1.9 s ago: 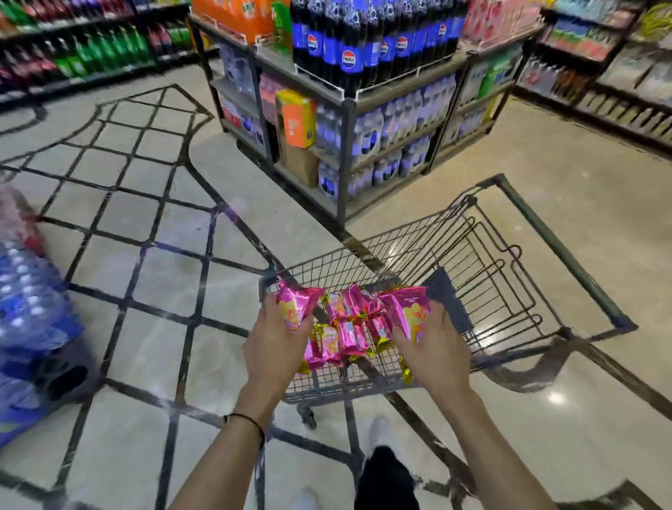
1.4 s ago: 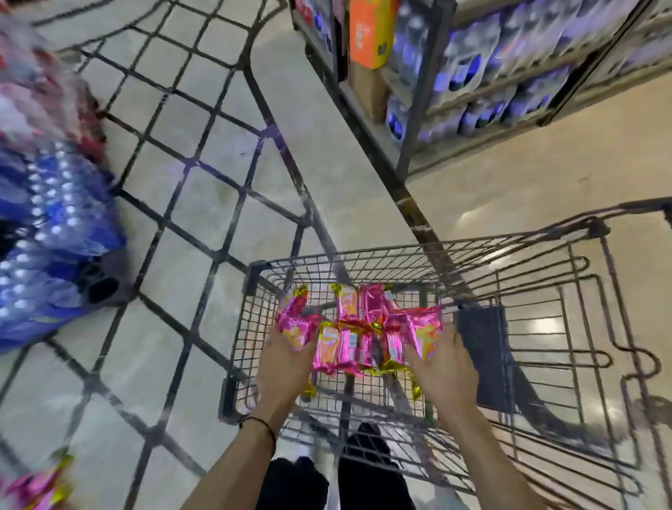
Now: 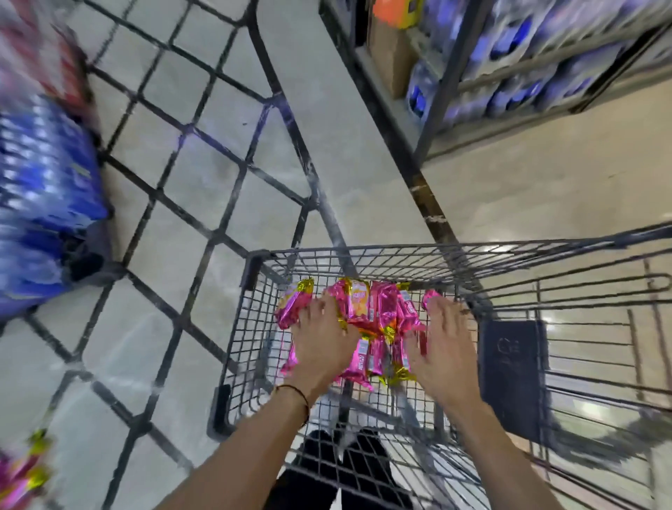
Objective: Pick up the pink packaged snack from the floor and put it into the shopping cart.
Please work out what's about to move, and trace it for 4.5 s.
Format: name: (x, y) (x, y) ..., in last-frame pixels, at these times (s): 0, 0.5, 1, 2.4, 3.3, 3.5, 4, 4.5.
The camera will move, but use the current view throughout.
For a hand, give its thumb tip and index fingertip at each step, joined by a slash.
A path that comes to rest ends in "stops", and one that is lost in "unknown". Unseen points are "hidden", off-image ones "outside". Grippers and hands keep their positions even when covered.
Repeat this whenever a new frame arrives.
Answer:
pink and gold snack packet: hidden hidden (11, 496) (11, 496) (11, 496) (11, 496) (23, 488) (16, 509)
left hand: (352, 325)/(330, 298) (236, 397)/(201, 361) outside outside outside outside (27, 497)/(22, 483) outside/(13, 505)
right hand: (411, 327)/(433, 299) (339, 345)/(353, 291) outside outside outside (0, 451)/outside (17, 475)/outside (18, 473)/outside

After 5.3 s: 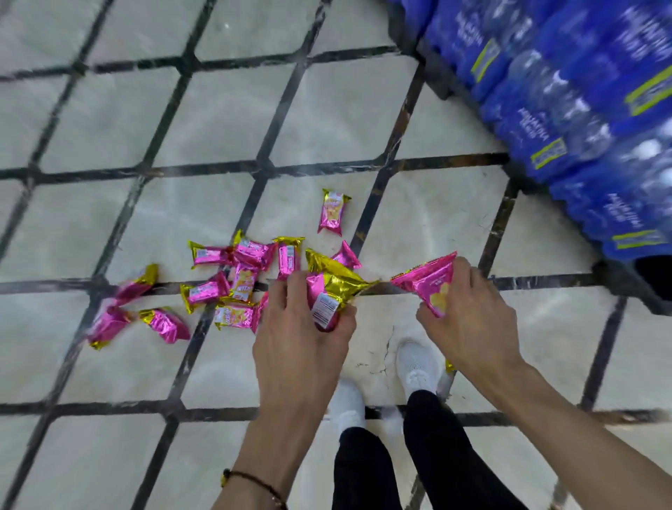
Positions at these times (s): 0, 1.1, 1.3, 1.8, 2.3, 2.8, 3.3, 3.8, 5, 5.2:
pink and gold snack packet: (328, 295) hidden hidden hidden hidden hidden hidden outside outside outside
pink and gold snack packet: (434, 288) hidden hidden hidden hidden hidden hidden outside hidden hidden

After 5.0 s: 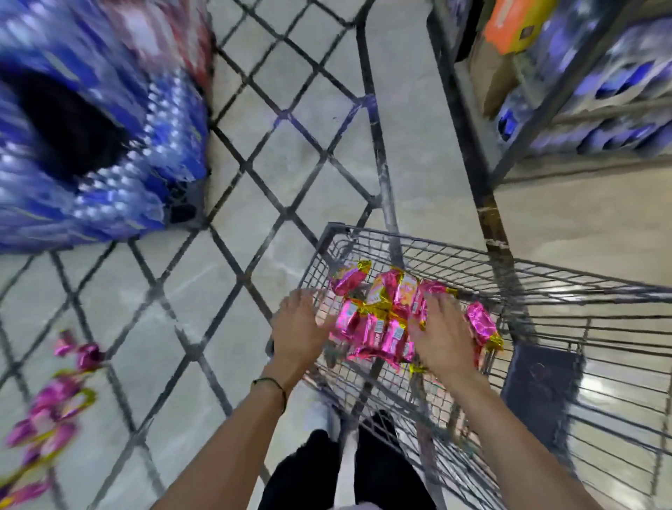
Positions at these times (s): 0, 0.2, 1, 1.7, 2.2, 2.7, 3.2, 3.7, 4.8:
pink and gold snack packet: hidden hidden (71, 406) (71, 406) (71, 406) (71, 406) (71, 406) (71, 406) (33, 416)
pink and gold snack packet: hidden hidden (81, 361) (81, 361) (81, 361) (81, 361) (81, 361) (81, 361) (40, 368)
left hand: (334, 315)/(313, 293) (272, 327)/(252, 303) outside outside outside outside outside (38, 408)/(26, 418) (29, 410)/(19, 417)
right hand: (409, 318)/(427, 292) (356, 310)/(369, 284) outside outside outside outside outside (51, 368)/(45, 366) (39, 375)/(35, 363)

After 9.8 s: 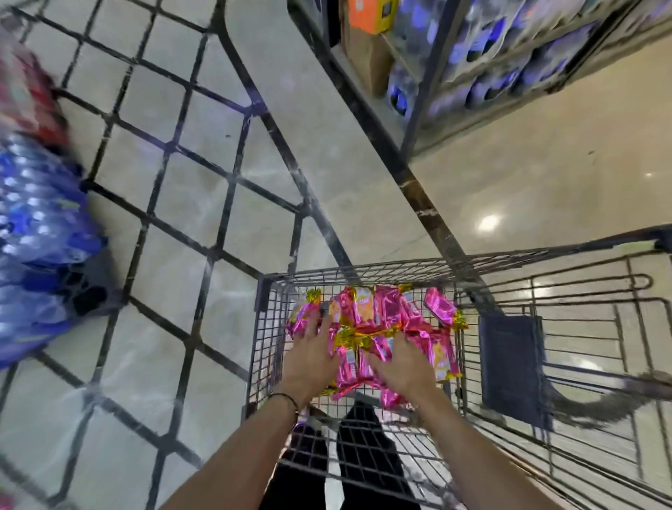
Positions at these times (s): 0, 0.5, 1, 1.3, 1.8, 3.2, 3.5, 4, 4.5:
pink and gold snack packet: (331, 336) (331, 309) (328, 311) (324, 319) (324, 319) hidden hidden hidden hidden
pink and gold snack packet: (384, 352) (370, 312) (369, 309) (366, 312) (366, 312) hidden hidden hidden hidden
left hand: (343, 354)/(328, 312) (338, 315)/(325, 292) (337, 323)/(322, 295) (329, 333)/(315, 305) (254, 361)/(249, 325) outside outside outside outside
right hand: (363, 351)/(397, 334) (357, 315)/(385, 303) (364, 318)/(380, 308) (358, 324)/(367, 312) (328, 357)/(336, 331) outside outside outside outside

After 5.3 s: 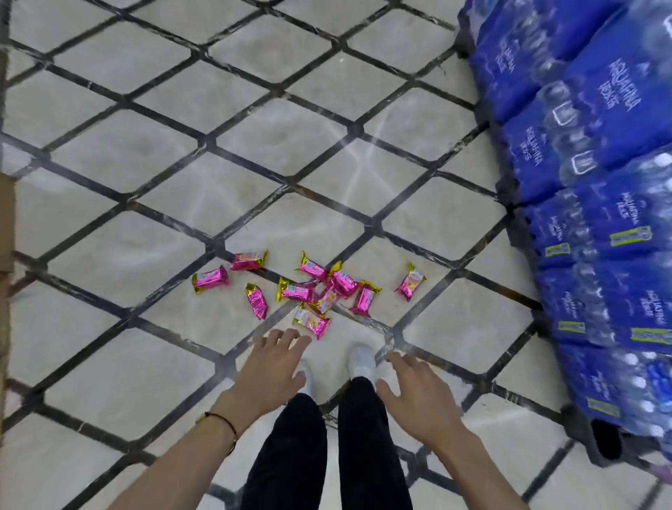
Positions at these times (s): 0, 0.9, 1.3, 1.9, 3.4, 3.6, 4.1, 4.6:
pink and gold snack packet: (311, 320) (314, 320) (315, 320) (312, 315) (306, 237) (341, 196) (550, 142) outside
pink and gold snack packet: (364, 299) (364, 297) (367, 298) (368, 306) (503, 282) (556, 248) outside outside
left hand: (296, 386)/(300, 353) (299, 334)/(317, 318) (303, 331)/(316, 317) (303, 330)/(314, 308) (301, 285)/(287, 202) (330, 258)/(321, 149) (523, 200)/(565, 47) outside
right hand: (379, 373)/(384, 353) (355, 301)/(366, 287) (359, 299)/(369, 285) (361, 306)/(370, 287) (504, 300)/(569, 216) (570, 261)/(661, 159) outside unknown

